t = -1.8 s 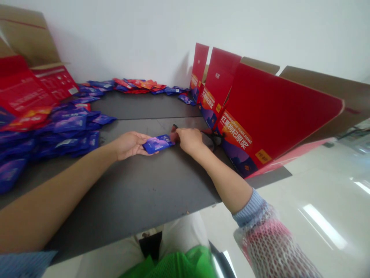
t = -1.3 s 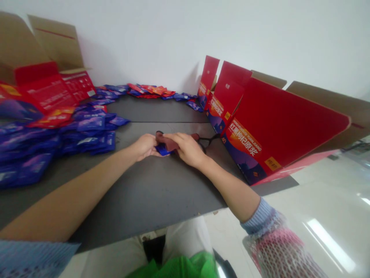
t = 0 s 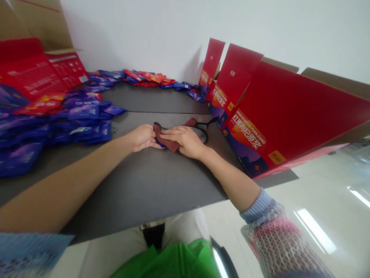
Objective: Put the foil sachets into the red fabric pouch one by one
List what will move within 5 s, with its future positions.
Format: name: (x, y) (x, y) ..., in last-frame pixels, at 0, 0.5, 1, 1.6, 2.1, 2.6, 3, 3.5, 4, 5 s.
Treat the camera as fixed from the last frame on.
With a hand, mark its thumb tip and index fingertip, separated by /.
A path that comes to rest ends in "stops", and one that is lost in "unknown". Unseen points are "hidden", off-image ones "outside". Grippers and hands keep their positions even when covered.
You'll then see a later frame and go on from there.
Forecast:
red-brown and grey cloth pouch with black trim: (179, 134) (190, 138) (190, 129) (181, 138) (195, 138) (176, 135) (185, 132) (190, 126) (186, 132) (180, 138)
blue foil sachet: (162, 144) (166, 138) (171, 137) (171, 131) (170, 137) (164, 141) (166, 138) (171, 137) (164, 138) (164, 133)
right hand: (177, 143)/(159, 137) (190, 144)/(176, 145) (188, 131)/(177, 122) (180, 147)/(159, 149) (199, 139)/(185, 138) (178, 137)/(162, 130) (182, 138)/(172, 132) (190, 127)/(176, 119) (177, 135)/(165, 133) (177, 150)/(155, 152)

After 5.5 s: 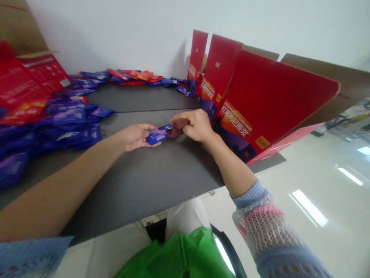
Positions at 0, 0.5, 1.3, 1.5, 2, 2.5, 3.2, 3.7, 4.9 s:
red-brown and grey cloth pouch with black trim: (183, 125) (171, 134) (175, 134) (184, 131) (198, 128) (199, 128) (200, 126) (206, 135) (199, 147)
blue foil sachet: (159, 135) (160, 133) (162, 129) (156, 137) (161, 128) (125, 109) hidden hidden hidden
left hand: (153, 136)/(160, 130) (152, 136)/(161, 129) (156, 137)/(163, 130) (157, 135)/(161, 132) (158, 131)/(156, 128) (116, 107)/(111, 103) (67, 103)/(65, 102) (112, 116)/(110, 116) (184, 95)/(184, 90)
right hand: (186, 126)/(173, 120) (162, 146)/(146, 148) (169, 144)/(148, 137) (173, 137)/(160, 130) (184, 129)/(178, 125) (184, 129)/(178, 125) (184, 128)/(178, 125) (183, 133)/(182, 127) (170, 143)/(167, 135)

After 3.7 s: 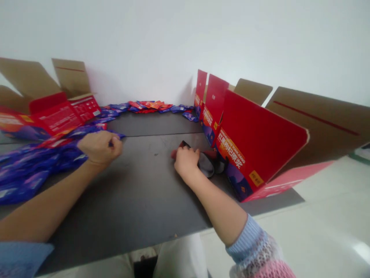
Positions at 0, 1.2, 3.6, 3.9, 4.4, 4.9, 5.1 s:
red-brown and grey cloth pouch with black trim: (202, 161) (195, 173) (188, 154) (176, 154) (163, 157) (184, 150) (165, 154)
blue foil sachet: hidden (190, 116) (153, 156) (154, 155) (153, 150) (150, 156) (148, 160)
left hand: (118, 141)/(116, 141) (188, 120)/(189, 115) (132, 165)/(141, 163) (134, 166)/(149, 158) (140, 169)/(143, 168) (139, 169)/(140, 172) (140, 167)/(142, 164)
right hand: (179, 157)/(180, 151) (165, 167)/(165, 158) (165, 150)/(165, 145) (164, 141)/(165, 139) (143, 161)/(142, 156) (160, 146)/(166, 148) (146, 152)/(148, 150)

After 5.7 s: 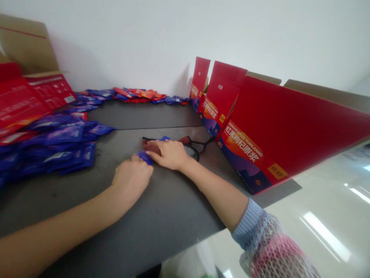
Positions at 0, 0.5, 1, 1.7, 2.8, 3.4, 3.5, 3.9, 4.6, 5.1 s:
red-brown and grey cloth pouch with black trim: (173, 148) (179, 143) (171, 148) (162, 152) (164, 152) (192, 143) (188, 140) (168, 153) (182, 146) (162, 147)
blue foil sachet: (150, 154) (151, 153) (150, 153) (149, 152) (151, 146) (153, 151) (154, 150) (157, 144) (155, 151) (149, 132)
left hand: (141, 169)/(141, 172) (140, 170)/(141, 175) (141, 169)/(142, 172) (141, 170)/(143, 171) (142, 169)/(143, 169) (141, 171)/(141, 176) (142, 171)/(141, 176) (143, 170)/(142, 175) (152, 164)/(154, 150) (138, 143)/(141, 142)
right hand: (146, 153)/(148, 144) (158, 139)/(162, 138) (145, 156)/(148, 145) (146, 152)/(145, 146) (142, 163)/(145, 154) (167, 138)/(175, 138) (168, 133)/(175, 134) (149, 165)/(143, 154) (162, 147)/(163, 142) (150, 151)/(147, 138)

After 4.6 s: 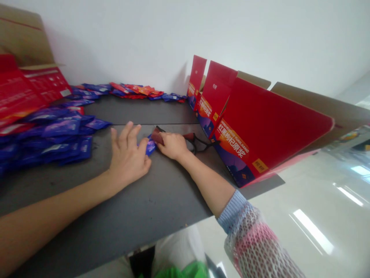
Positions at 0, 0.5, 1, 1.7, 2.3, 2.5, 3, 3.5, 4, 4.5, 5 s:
red-brown and grey cloth pouch with black trim: (177, 141) (157, 141) (165, 146) (176, 141) (159, 149) (163, 152) (178, 137) (163, 148) (185, 141) (168, 146) (165, 148)
blue foil sachet: (150, 145) (145, 126) (137, 149) (143, 146) (148, 148) (149, 146) (151, 147) (153, 139) (148, 148) (144, 146) (151, 140)
left hand: (147, 157)/(149, 144) (134, 137)/(137, 136) (138, 143)/(144, 141) (138, 144)/(145, 143) (141, 149)/(149, 144) (141, 146)/(149, 144) (142, 145)/(149, 143) (144, 149)/(149, 144) (141, 147)/(147, 141) (143, 145)/(146, 142) (134, 152)/(144, 137)
right hand: (157, 141)/(159, 137) (145, 145)/(142, 132) (148, 148)/(137, 133) (155, 141)/(155, 140) (151, 155)/(141, 155) (155, 161)/(147, 163) (171, 131)/(166, 126) (132, 165)/(132, 145) (156, 140)/(168, 141) (141, 160)/(140, 149) (138, 157)/(151, 157)

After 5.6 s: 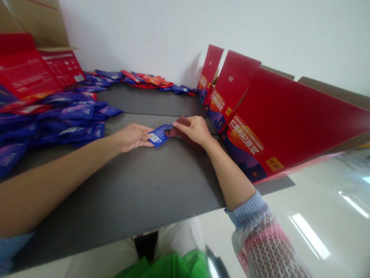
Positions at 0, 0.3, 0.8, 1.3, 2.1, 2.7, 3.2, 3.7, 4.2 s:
red-brown and grey cloth pouch with black trim: (188, 130) (181, 129) (180, 135) (194, 129) (174, 138) (193, 141) (177, 140) (187, 135) (183, 128)
blue foil sachet: (160, 136) (159, 137) (156, 141) (161, 136) (163, 131) (159, 136) (166, 130) (154, 137) (159, 137)
left hand: (152, 137)/(157, 133) (152, 139)/(158, 134) (152, 137)/(158, 132) (152, 139)/(157, 133) (147, 145)/(160, 133) (151, 140)/(158, 133) stops
right hand: (172, 124)/(180, 129) (163, 126)/(164, 123) (153, 138)/(155, 131) (172, 122)/(180, 128) (146, 149)/(152, 147) (165, 143)/(171, 145) (146, 149)/(147, 138) (158, 134)/(164, 131) (163, 123)/(164, 122)

